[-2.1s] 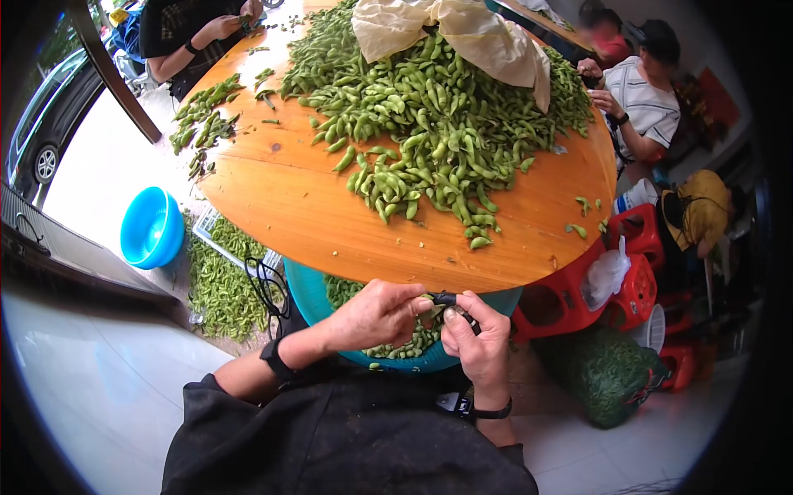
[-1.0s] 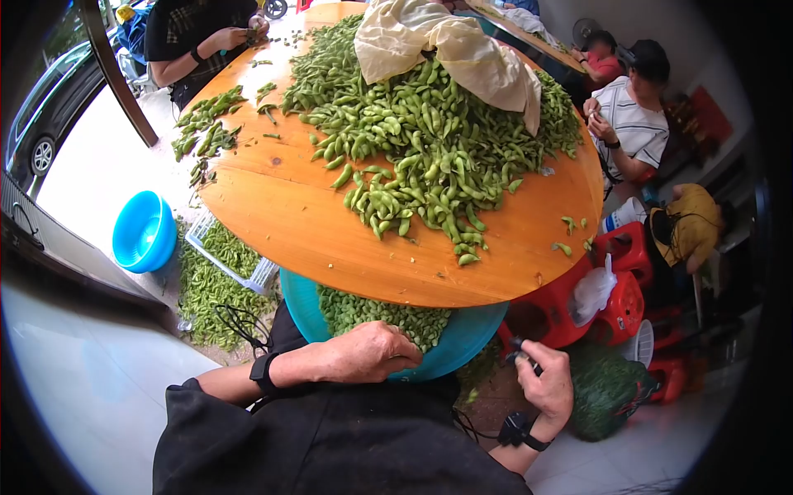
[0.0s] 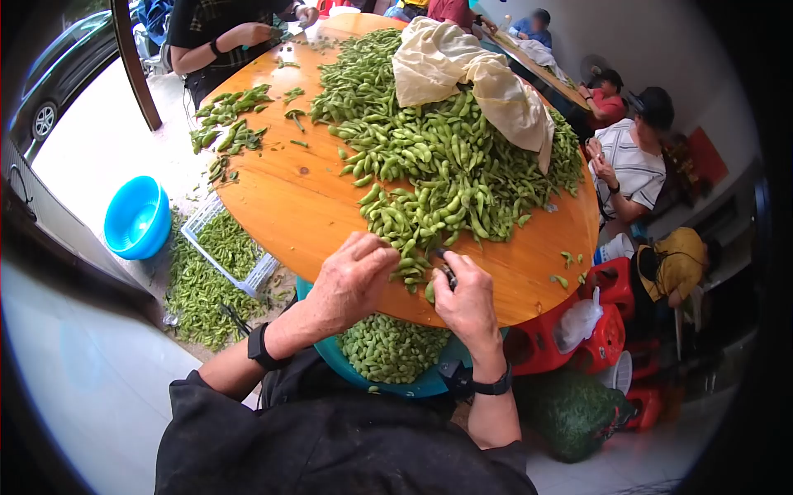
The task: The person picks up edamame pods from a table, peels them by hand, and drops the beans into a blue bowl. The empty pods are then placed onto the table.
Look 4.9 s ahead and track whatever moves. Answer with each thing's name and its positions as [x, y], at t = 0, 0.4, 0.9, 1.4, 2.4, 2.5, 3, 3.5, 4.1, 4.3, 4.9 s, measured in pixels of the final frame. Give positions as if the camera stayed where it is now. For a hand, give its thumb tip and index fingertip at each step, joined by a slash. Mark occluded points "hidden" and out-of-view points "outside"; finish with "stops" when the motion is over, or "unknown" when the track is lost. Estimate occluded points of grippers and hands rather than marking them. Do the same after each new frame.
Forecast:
small black peeling tool: [442, 255] [469, 301] [469, 298] [458, 307] [439, 335] [438, 335] [429, 339] [459, 329] [440, 331] [440, 334] [446, 355]
green edamame pod: hidden hidden hidden [452, 305] [432, 342] [431, 343] [433, 349] [443, 339] [442, 335] [441, 342] [433, 341]
left hand: [389, 269]/[396, 256] [410, 255]/[405, 244] [418, 253]/[420, 243] [447, 320]/[437, 319] [428, 345]/[424, 321] [427, 346]/[423, 322] [428, 351]/[427, 334] [429, 342]/[443, 325] [427, 334]/[421, 338] [429, 337]/[424, 347] [421, 355]/[415, 345]
right hand: [440, 271]/[444, 255] [468, 314]/[470, 301] [471, 310]/[472, 298] [456, 323]/[452, 309] [442, 354]/[438, 343] [439, 354]/[437, 341] [433, 354]/[430, 346] [458, 345]/[459, 338] [445, 347]/[436, 330] [451, 349]/[443, 335] [438, 359]/[437, 349]

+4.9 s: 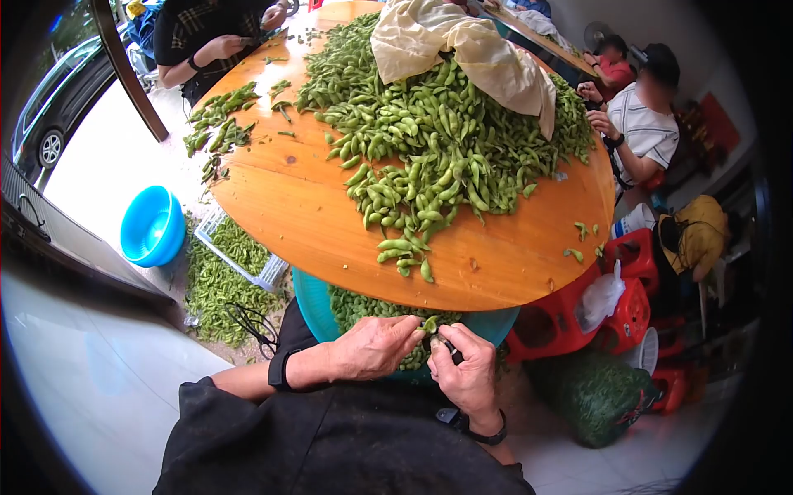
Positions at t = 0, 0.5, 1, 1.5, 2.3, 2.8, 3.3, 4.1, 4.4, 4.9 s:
small black peeling tool: [444, 340] [438, 319] [522, 340] [456, 300] [474, 316] [477, 314] [521, 320] [438, 306] [439, 310] [434, 313]
green edamame pod: [426, 271] [426, 271] [426, 266] [446, 306] hidden hidden hidden hidden hidden hidden
green edamame pod: hidden hidden hidden hidden hidden hidden [411, 247] [433, 315] [436, 321] [430, 324]
left hand: [418, 340]/[412, 330] [419, 324]/[434, 325] [417, 284]/[437, 271] [444, 312]/[433, 307] [372, 338]/[382, 331] [440, 346]/[448, 320] [406, 268]/[410, 257] [424, 317]/[419, 322] [424, 317]/[421, 320] [427, 327]/[413, 333]
right hand: [435, 344]/[434, 333] [440, 335]/[441, 323] [525, 358]/[525, 340] [457, 319]/[450, 303] [474, 336]/[479, 326] [467, 332]/[474, 325] [520, 332]/[521, 323] [441, 325]/[433, 309] [444, 328]/[434, 311] [435, 329]/[433, 320]

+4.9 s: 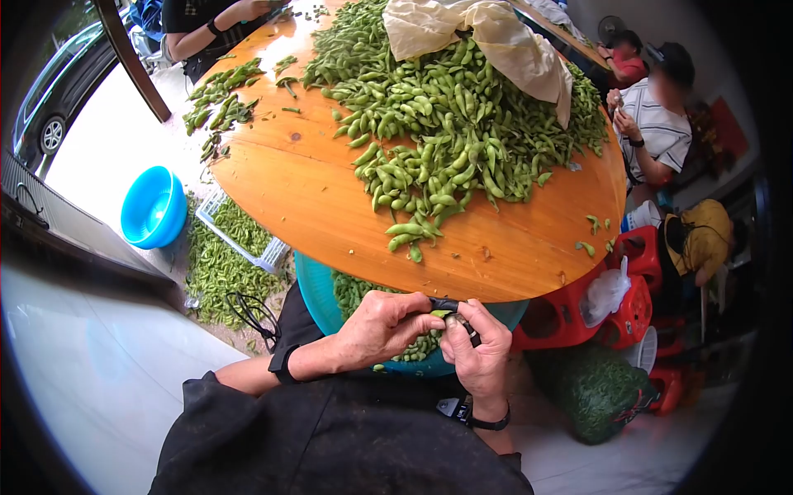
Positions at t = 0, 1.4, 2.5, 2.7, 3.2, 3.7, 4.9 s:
small black peeling tool: [445, 304] [525, 333] [444, 288] [445, 292] [455, 298] [442, 301] [471, 305]
green edamame pod: hidden [420, 234] [444, 299] [445, 301] [448, 305] [432, 304] hidden
left hand: [437, 319]/[422, 324] [411, 266]/[418, 245] [433, 290]/[429, 280] [440, 307]/[436, 289] [432, 314]/[441, 280] [424, 309]/[438, 295] [428, 269]/[439, 251]
right hand: [446, 322]/[444, 312] [526, 346]/[527, 332] [446, 307]/[438, 293] [448, 309]/[445, 298] [449, 312]/[451, 301] [440, 313]/[438, 308] [473, 324]/[474, 312]

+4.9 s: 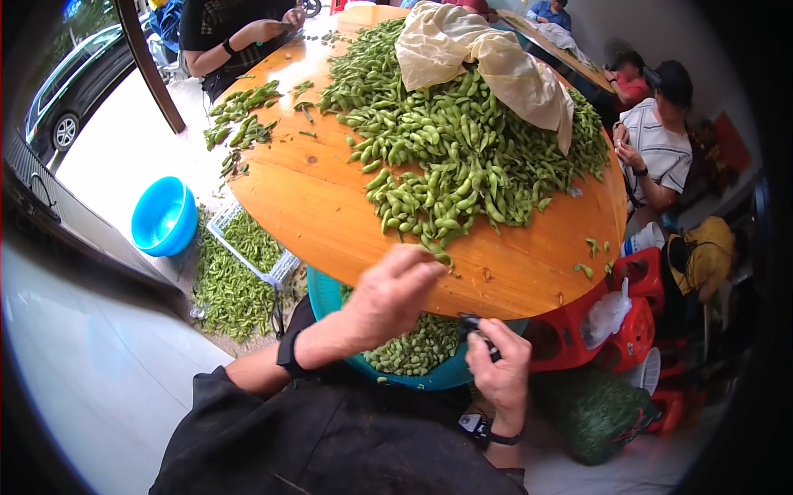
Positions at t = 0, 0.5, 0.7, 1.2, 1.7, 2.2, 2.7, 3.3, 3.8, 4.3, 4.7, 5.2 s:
small black peeling tool: [471, 322] [522, 259] [476, 285] [445, 314] [451, 320] [437, 311] [440, 318] [434, 332] [439, 317] [439, 318] [439, 319] [447, 313]
green edamame pod: hidden [405, 252] [436, 295] [440, 322] [442, 312] [447, 316] [442, 326] [427, 321] [425, 346] [423, 345] [425, 348] [428, 334]
left hand: [431, 286]/[442, 269] [402, 259]/[403, 246] [426, 296]/[426, 290] [429, 323]/[426, 331] [429, 313]/[428, 321] [435, 324]/[420, 309] [432, 321]/[433, 313] [421, 329]/[426, 335] [432, 329]/[428, 354] [425, 338]/[434, 354] [430, 339]/[427, 351] [411, 338]/[432, 339]
right hand: [472, 339]/[474, 328] [516, 273]/[521, 259] [475, 305]/[470, 286] [449, 330]/[443, 317] [448, 336]/[440, 323] [447, 332]/[437, 326] [439, 338]/[435, 331] [435, 343]/[434, 334] [435, 335]/[440, 323] [436, 335]/[445, 320] [437, 337]/[444, 320] [440, 332]/[450, 317]

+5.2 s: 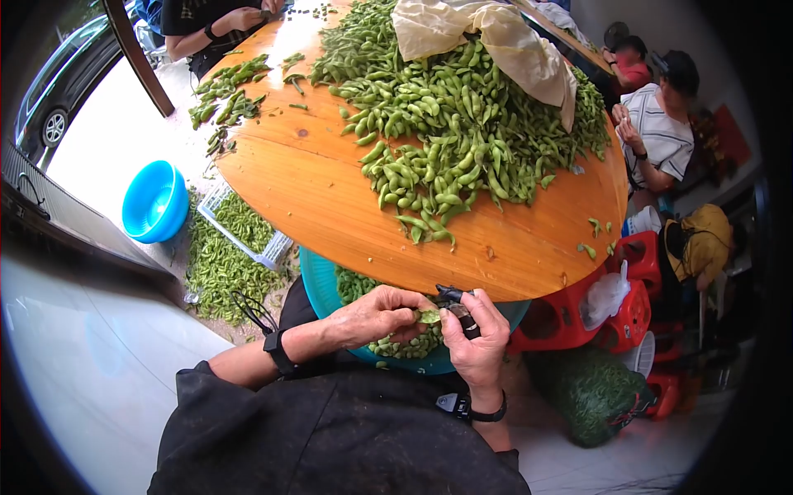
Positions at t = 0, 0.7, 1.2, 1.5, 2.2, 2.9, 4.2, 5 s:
small black peeling tool: [450, 295] [527, 302] [465, 279] [458, 289] [464, 292] [453, 300] [458, 290] [454, 304]
green edamame pod: hidden hidden [461, 283] [458, 293] [455, 308] [447, 324] [440, 315] [444, 314]
left hand: [412, 321]/[433, 322] [442, 241]/[452, 229] [451, 288]/[447, 284] [446, 299]/[437, 289] [444, 307]/[450, 311] [441, 330]/[436, 323] [432, 307]/[433, 324] [435, 311]/[446, 317]
right hand: [442, 315]/[453, 300] [526, 319]/[529, 308] [467, 299]/[459, 276] [461, 305]/[455, 289] [458, 307]/[458, 298] [449, 323]/[451, 304] [439, 322]/[448, 296] [444, 320]/[454, 308]

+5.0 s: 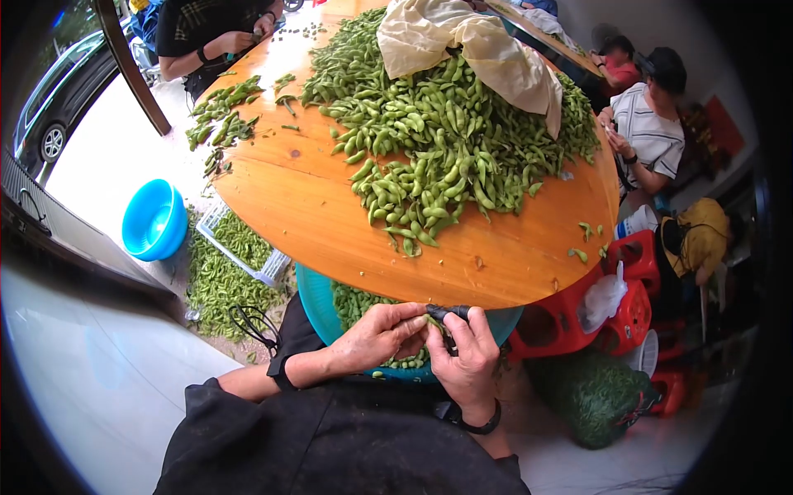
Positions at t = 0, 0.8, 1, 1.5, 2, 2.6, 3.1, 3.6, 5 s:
small black peeling tool: [444, 313] [566, 348] [527, 312] [451, 290] [448, 303] [448, 303] [443, 308] [541, 321] [442, 271]
green edamame pod: hidden [400, 210] [403, 206] [444, 298] [441, 317] [435, 307] [434, 317] [523, 327] hidden
left hand: [425, 320]/[436, 326] [392, 238]/[402, 225] [403, 228]/[409, 219] [436, 303]/[432, 300] [430, 303]/[426, 319] [434, 314]/[432, 328] [424, 316]/[444, 317] [418, 359]/[440, 345] [431, 280]/[427, 283]
right hand: [434, 328]/[443, 317] [556, 351]/[572, 333] [526, 327]/[526, 317] [453, 312]/[444, 288] [456, 318]/[445, 307] [451, 319]/[453, 307] [445, 327]/[448, 316] [537, 333]/[536, 326] [444, 288]/[437, 266]

